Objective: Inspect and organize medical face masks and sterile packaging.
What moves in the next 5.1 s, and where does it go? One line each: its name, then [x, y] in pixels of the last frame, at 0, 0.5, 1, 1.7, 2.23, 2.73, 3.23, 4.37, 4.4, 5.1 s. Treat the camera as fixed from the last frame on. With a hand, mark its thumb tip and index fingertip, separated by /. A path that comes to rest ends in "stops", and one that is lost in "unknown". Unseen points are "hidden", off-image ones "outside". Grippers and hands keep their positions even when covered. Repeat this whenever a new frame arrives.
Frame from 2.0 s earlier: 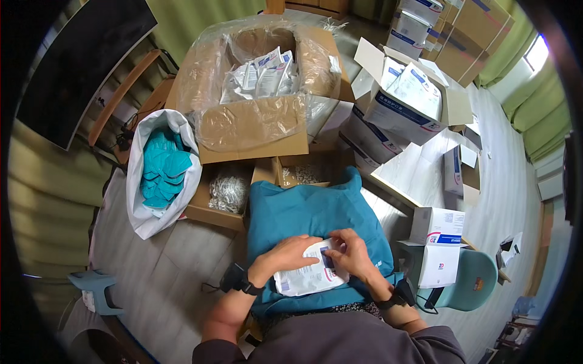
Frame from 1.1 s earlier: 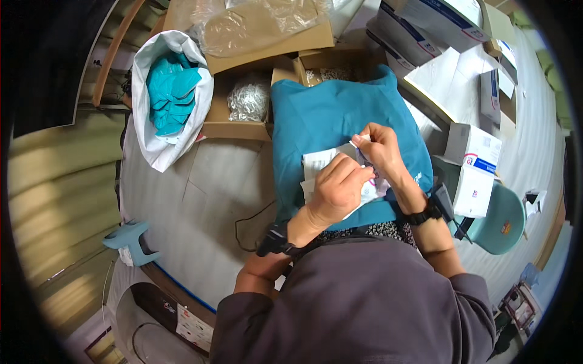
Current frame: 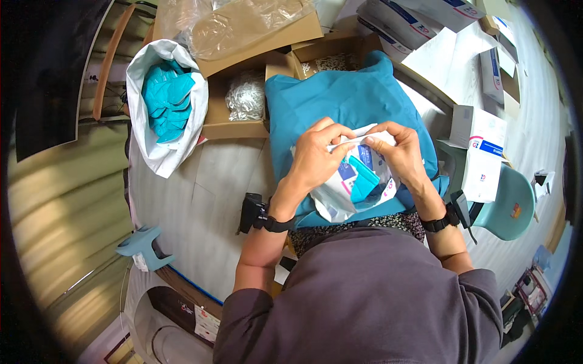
white printed mask pouch: [353, 182] [366, 175] [362, 181] [349, 168] [351, 156] [370, 242] [382, 199] [402, 191] [398, 194] [402, 91]
white printed mask pouch: hidden hidden hidden hidden hidden [345, 157] [370, 150] [360, 187] [358, 187] [348, 76]
teal folded face mask: hidden hidden hidden hidden hidden hidden hidden [372, 158] [369, 158] [211, 103]
teal folded face mask: hidden hidden hidden [367, 178] [360, 177] [290, 143] [330, 163] [301, 220] [303, 215] [262, 178]
teal folded face mask: [363, 179] [379, 182] [371, 187] [269, 148] [308, 212] [286, 152] hidden hidden hidden [256, 188]
left hand: [351, 144]/[347, 139] [367, 170]/[370, 168] [330, 187]/[319, 200] [232, 139]/[224, 122] [338, 167]/[334, 153] [307, 107]/[309, 107] [365, 136]/[362, 130] [330, 180]/[323, 166] [335, 178]/[327, 159] [211, 138]/[229, 155]
right hand: [367, 140]/[368, 139] [355, 115]/[362, 123] [358, 113]/[365, 121] [354, 120]/[364, 123] [359, 119]/[368, 123] [359, 224]/[383, 210] [385, 136]/[394, 112] [418, 110]/[419, 117] [416, 112]/[417, 118] [387, 34]/[393, 39]

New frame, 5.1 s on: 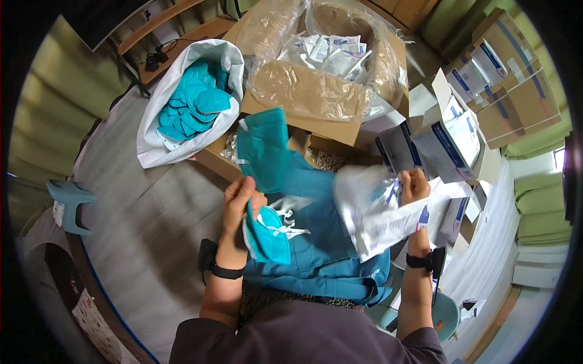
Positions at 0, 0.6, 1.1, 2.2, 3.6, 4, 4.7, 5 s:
white printed mask pouch: [394, 218] [398, 92] [339, 45] hidden hidden hidden hidden hidden
white printed mask pouch: [360, 189] [369, 72] [348, 59] hidden hidden hidden hidden hidden
teal folded face mask: [265, 148] [295, 183] [318, 199] [342, 232] [368, 244] [366, 248] [382, 246] [386, 257]
teal folded face mask: [270, 237] [280, 248] [290, 253] [335, 249] hidden hidden [341, 237] [341, 237]
teal folded face mask: [261, 242] [273, 254] [286, 259] hidden hidden hidden hidden hidden
left hand: [245, 177]/[250, 201] [280, 203]/[281, 218] [302, 215]/[299, 224] [323, 191]/[332, 210] [344, 255]/[340, 231] [343, 252]/[359, 215] [337, 255]/[339, 252] [272, 219]/[275, 238]
right hand: [405, 173]/[406, 178] [410, 78]/[403, 80] [368, 71]/[364, 76] [346, 233]/[348, 229] [378, 232]/[382, 224] [377, 235]/[381, 227] [391, 230]/[393, 222] [385, 237]/[383, 229]

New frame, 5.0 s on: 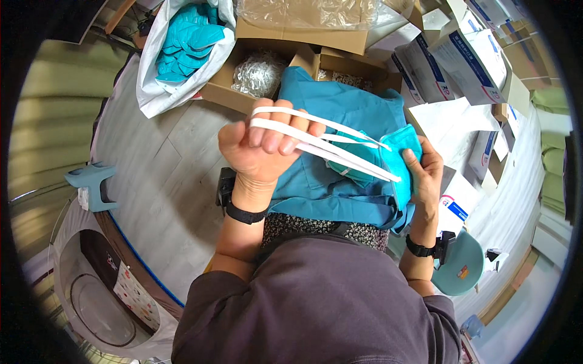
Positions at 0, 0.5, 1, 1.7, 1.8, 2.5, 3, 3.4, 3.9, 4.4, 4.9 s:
teal folded face mask: [403, 164] [372, 163] [362, 178] [380, 178] [382, 178] [384, 207] [385, 217] [375, 194] [354, 195] stops
teal folded face mask: [355, 157] [355, 157] [355, 157] [355, 157] [355, 157] [355, 157] [355, 157] [355, 157] [355, 157] [362, 132] [383, 133]
left hand: [244, 114]/[253, 139] [373, 146]/[375, 163] [372, 164]/[368, 183] [386, 177]/[380, 190] [382, 178]/[374, 196] [341, 210]/[326, 227] [333, 208]/[314, 222] [352, 164]/[371, 179] [332, 134]/[341, 149] [346, 185]/[350, 194] [361, 142]/[356, 136]
right hand: [404, 150]/[402, 141] [394, 138]/[381, 117] [376, 173]/[375, 188] [383, 159]/[397, 182] [389, 159]/[406, 181] [440, 169]/[446, 194] [452, 178]/[454, 204] [385, 185]/[399, 204] [350, 169]/[362, 158] [376, 127]/[379, 126] [405, 123]/[404, 116]

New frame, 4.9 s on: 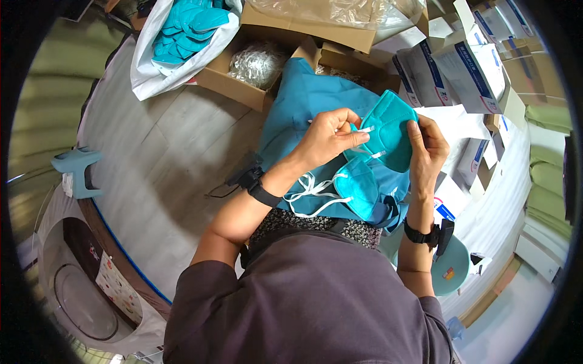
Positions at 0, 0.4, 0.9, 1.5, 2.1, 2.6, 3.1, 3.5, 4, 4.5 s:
teal folded face mask: [390, 130] [393, 129] [409, 143] [369, 167] [364, 157] [412, 188] [355, 152] stops
teal folded face mask: [364, 130] [364, 130] [364, 130] [364, 130] [364, 130] [364, 130] [364, 130] [383, 109] [407, 137] [406, 142]
left hand: [366, 137]/[360, 131] [377, 162]/[375, 163] [304, 136]/[309, 155] [376, 160]/[378, 172] [386, 186]/[368, 205] [358, 186]/[345, 207] [301, 114]/[294, 138] [349, 160]/[353, 168] [383, 125]/[381, 119] [389, 163]/[386, 159]
right hand: [410, 122]/[409, 116] [413, 117]/[410, 114] [416, 135]/[412, 134] [372, 160]/[359, 147] [427, 157]/[419, 171] [462, 182]/[450, 193] [370, 142]/[377, 148] [392, 112]/[393, 111] [425, 125]/[420, 128] [417, 120]/[413, 130]

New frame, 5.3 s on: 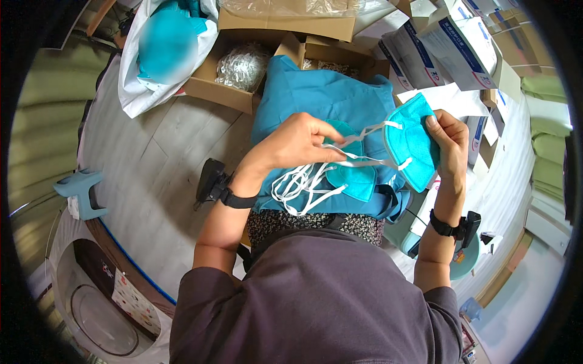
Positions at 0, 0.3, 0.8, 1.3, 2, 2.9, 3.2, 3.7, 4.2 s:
teal folded face mask: [412, 141] [408, 142] [402, 141] [404, 147] [401, 141] [427, 140] [448, 143] [449, 147] [385, 139]
left hand: [339, 159]/[339, 147] [370, 136]/[370, 119] [380, 134]/[382, 118] [385, 157]/[396, 149] [381, 135]/[370, 149] [412, 165]/[398, 190] [372, 168]/[359, 186] [315, 121]/[350, 173] [376, 146]/[371, 169]
right hand: [427, 116]/[423, 124] [426, 116]/[422, 124] [421, 118]/[418, 121] [417, 127]/[414, 121] [414, 117]/[410, 119] [435, 114]/[436, 112] [454, 118]/[451, 118] [436, 128]/[430, 129] [391, 140]/[384, 107]

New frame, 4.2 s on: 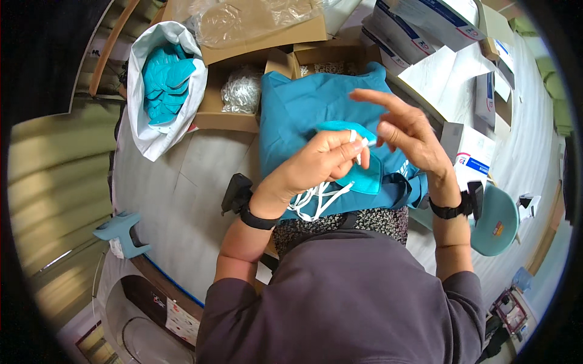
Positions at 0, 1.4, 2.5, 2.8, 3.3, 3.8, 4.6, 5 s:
teal folded face mask: [346, 136] [396, 136] [358, 116] [350, 115] [341, 131] [347, 135] [350, 102] [343, 113]
left hand: [360, 140]/[364, 164] [367, 199]/[354, 216] [318, 137]/[331, 139] [309, 72]/[322, 77] [304, 90]/[303, 89] [339, 143]/[343, 150] [345, 125]/[336, 120] [346, 140]/[340, 125]
right hand: [377, 129]/[362, 98] [475, 102]/[471, 121] [426, 109]/[412, 130] [383, 128]/[379, 151] [385, 133]/[379, 156] [377, 142]/[372, 169] [348, 135]/[353, 124] [346, 138]/[351, 137]

